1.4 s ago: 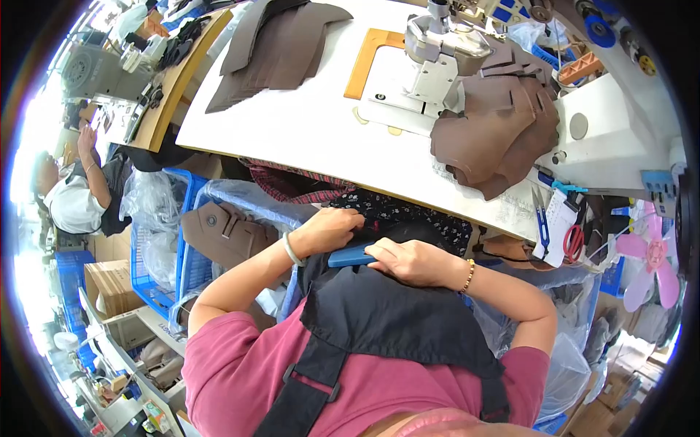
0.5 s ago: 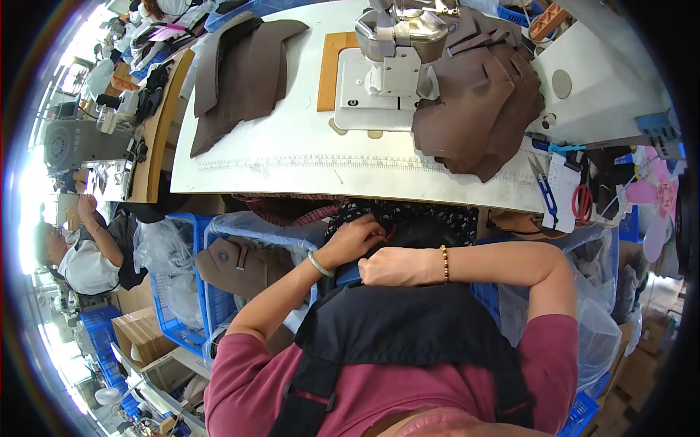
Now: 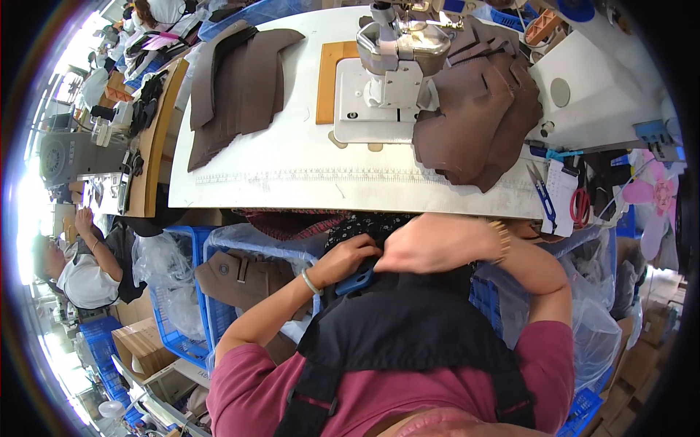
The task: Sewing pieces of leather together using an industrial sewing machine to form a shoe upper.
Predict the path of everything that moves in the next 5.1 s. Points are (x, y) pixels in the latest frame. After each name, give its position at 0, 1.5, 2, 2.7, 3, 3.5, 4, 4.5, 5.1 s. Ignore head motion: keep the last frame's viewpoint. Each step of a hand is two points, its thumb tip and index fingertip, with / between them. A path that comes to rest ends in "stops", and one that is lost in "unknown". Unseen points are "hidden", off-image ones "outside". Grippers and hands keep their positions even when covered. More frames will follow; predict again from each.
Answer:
brown leather shoe panel with round dial: (474, 113) (517, 110) (493, 125) (514, 98) (516, 108) (483, 126) (470, 114) (455, 121) (451, 129)
curved brown leather strip: (208, 71) (208, 71) (208, 71) (213, 55) (218, 26) (313, 116) (314, 117) (310, 129) (386, 127)
left hand: (365, 260)/(379, 254) (356, 264)/(355, 258) (318, 198)/(321, 190) (215, 64)/(205, 57) (231, 43)/(204, 25) (308, 88)/(280, 81) (305, 79)/(312, 80) (289, 101)/(289, 62) (369, 122)/(349, 86)
right hand: (386, 268)/(401, 263) (531, 59)/(537, 38) (499, 75)/(490, 61) (539, 60)/(540, 49) (538, 60)/(542, 53) (476, 83)/(471, 50) (464, 72)/(463, 43) (447, 74)/(455, 45) (440, 75)/(450, 52)

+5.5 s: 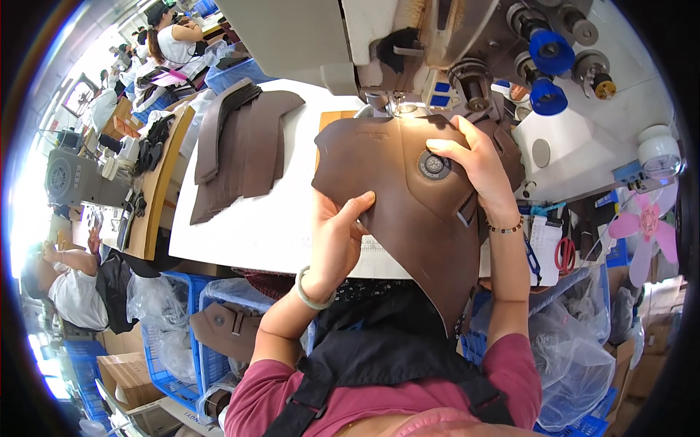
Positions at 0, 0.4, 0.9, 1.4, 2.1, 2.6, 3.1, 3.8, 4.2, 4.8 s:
brown leather shoe panel with round dial: (446, 191) (446, 193) (450, 202) (456, 208) (436, 199) (436, 196) (438, 199) (440, 192) stops
curved brown leather strip: (388, 202) (386, 199) (386, 191) (403, 202) (382, 212) (388, 215) (390, 207) (391, 197) stops
left hand: (366, 194)/(345, 157) (363, 194)/(338, 164) (354, 199)/(360, 172) (369, 206)/(398, 204) (364, 203)/(371, 159) (376, 210)/(400, 174) (371, 213)/(400, 171) (362, 207)/(403, 164) stops
right hand: (434, 141)/(437, 134) (434, 143)/(430, 130) (432, 145)/(435, 135) (431, 145)/(436, 134) (428, 146)/(427, 130) (428, 148)/(427, 130) (428, 150)/(433, 139) (433, 140)/(435, 132) (435, 143)/(436, 130) (435, 148)/(433, 120)

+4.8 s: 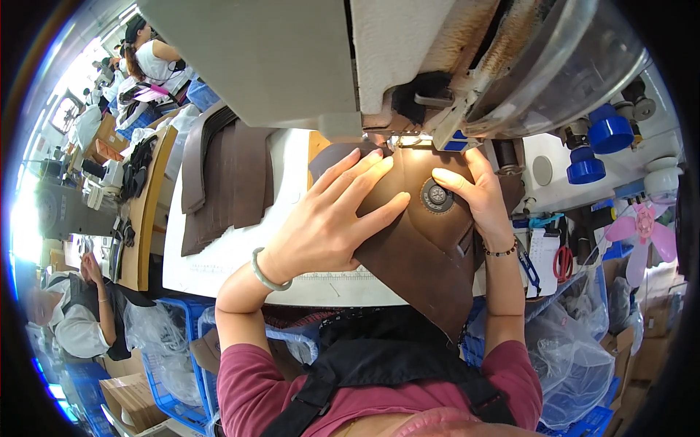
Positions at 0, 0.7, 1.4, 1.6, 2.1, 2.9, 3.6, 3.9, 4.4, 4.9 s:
brown leather shoe panel with round dial: (440, 223) (440, 223) (436, 218) (437, 218) (437, 217) (436, 215) (443, 216) (442, 207) (445, 200) (444, 191)
curved brown leather strip: (392, 240) (390, 235) (384, 232) (386, 236) (377, 246) (386, 243) (394, 238) (391, 234) (394, 226) (396, 219)
left hand: (359, 244)/(401, 199) (359, 241)/(399, 197) (355, 230)/(394, 189) (364, 231)/(396, 200) (365, 227)/(379, 195) (368, 222)/(388, 197) (382, 219)/(394, 208) (380, 210)/(391, 201) (378, 208)/(392, 189) (376, 200)/(390, 180)
right hand: (436, 175)/(432, 142) (432, 172)/(436, 158) (426, 178)/(426, 153) (426, 194)/(414, 158) (429, 191)/(415, 150) (431, 191)/(414, 150) (437, 170)/(446, 168) (440, 158)/(445, 163) (457, 134)/(454, 150) (457, 126)/(449, 140)

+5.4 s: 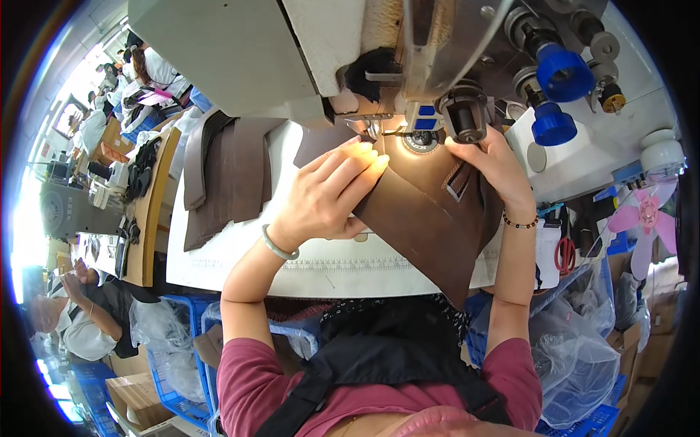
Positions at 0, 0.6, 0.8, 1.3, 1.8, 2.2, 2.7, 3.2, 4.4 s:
brown leather shoe panel with round dial: (434, 172) (431, 169) (435, 173) (437, 170) (442, 174) (437, 166) (437, 164) (433, 176) (429, 190)
curved brown leather strip: (392, 204) (398, 205) (396, 211) (399, 210) (406, 212) (403, 202) (402, 198) (391, 203) (373, 209)
left hand: (374, 196)/(382, 161) (358, 182)/(373, 160) (369, 198)/(383, 178) (373, 192)/(389, 174) (376, 195)/(390, 176) (377, 183)/(388, 165) (373, 185)/(384, 157) (361, 207)/(387, 159) (369, 194)/(379, 159)
right hand: (450, 138)/(444, 127) (439, 141)/(436, 129) (439, 145)/(435, 131) (440, 144)/(435, 118) (444, 148)/(452, 120) (439, 141)/(449, 114) (442, 134)/(449, 117) (439, 139)/(443, 126) (428, 161)/(424, 145)

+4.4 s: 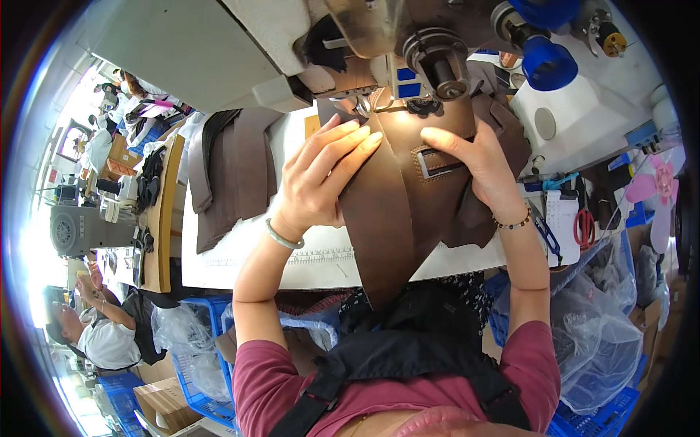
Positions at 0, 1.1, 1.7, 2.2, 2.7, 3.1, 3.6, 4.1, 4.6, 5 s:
brown leather shoe panel with round dial: (432, 166) (427, 167) (432, 168) (427, 166) (423, 161) (422, 161) (421, 166) (424, 164) (422, 154) (420, 151)
curved brown leather strip: (375, 191) (368, 194) (373, 197) (362, 195) (357, 183) (357, 179) (354, 181) (357, 179) (357, 171) (353, 167)
left hand: (369, 176)/(375, 138) (361, 181)/(382, 159) (379, 174)/(386, 169) (367, 168)/(378, 158) (361, 164)/(375, 143) (362, 169)/(372, 140) (357, 183)/(374, 150) (360, 176)/(376, 158) (359, 161)/(374, 139) (354, 158)/(370, 130)
right hand: (427, 135)/(423, 120) (432, 147)/(419, 130) (435, 132)/(425, 133) (435, 133)/(424, 130) (433, 117)/(425, 114) (434, 109)/(431, 107) (435, 100)/(427, 98) (442, 109)/(431, 103) (444, 91)/(432, 84) (443, 84)/(432, 77)

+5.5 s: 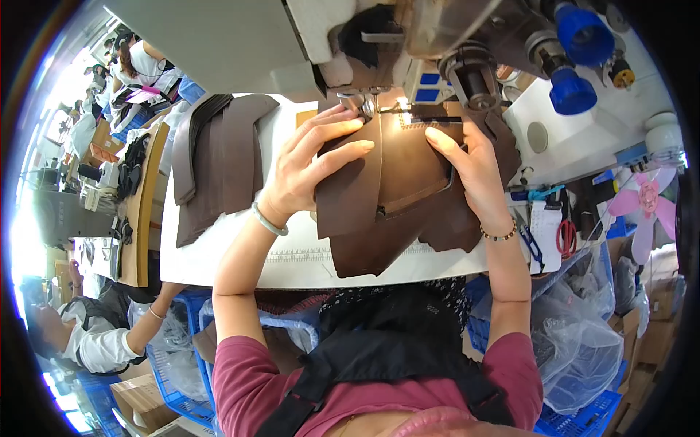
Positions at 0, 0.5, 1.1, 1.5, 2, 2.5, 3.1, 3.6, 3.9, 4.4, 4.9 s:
brown leather shoe panel with round dial: (413, 164) (416, 166) (414, 166) (415, 153) (415, 148) (413, 150) (414, 149) (415, 152) (415, 152) (416, 144) (413, 145)
curved brown leather strip: (350, 169) (353, 170) (351, 170) (354, 161) (355, 153) (351, 153) (352, 149) (353, 148) (352, 153) (352, 147) (350, 142)
left hand: (360, 176)/(368, 141) (350, 184)/(372, 150) (347, 181)/(369, 148) (357, 170)/(368, 140) (350, 164)/(368, 136) (356, 175)/(378, 159) (363, 175)/(375, 158) (359, 176)/(375, 165) (360, 176)/(374, 162) (362, 165)/(374, 142) (365, 173)/(373, 154)
right hand: (436, 128)/(433, 122) (426, 136)/(428, 118) (425, 138)/(425, 120) (429, 121)/(428, 110) (430, 117)/(430, 106) (429, 117)/(427, 111) (432, 115)/(428, 108) (431, 120)/(428, 114) (433, 116)/(430, 107) (465, 135)/(438, 124) (419, 170)/(413, 138)

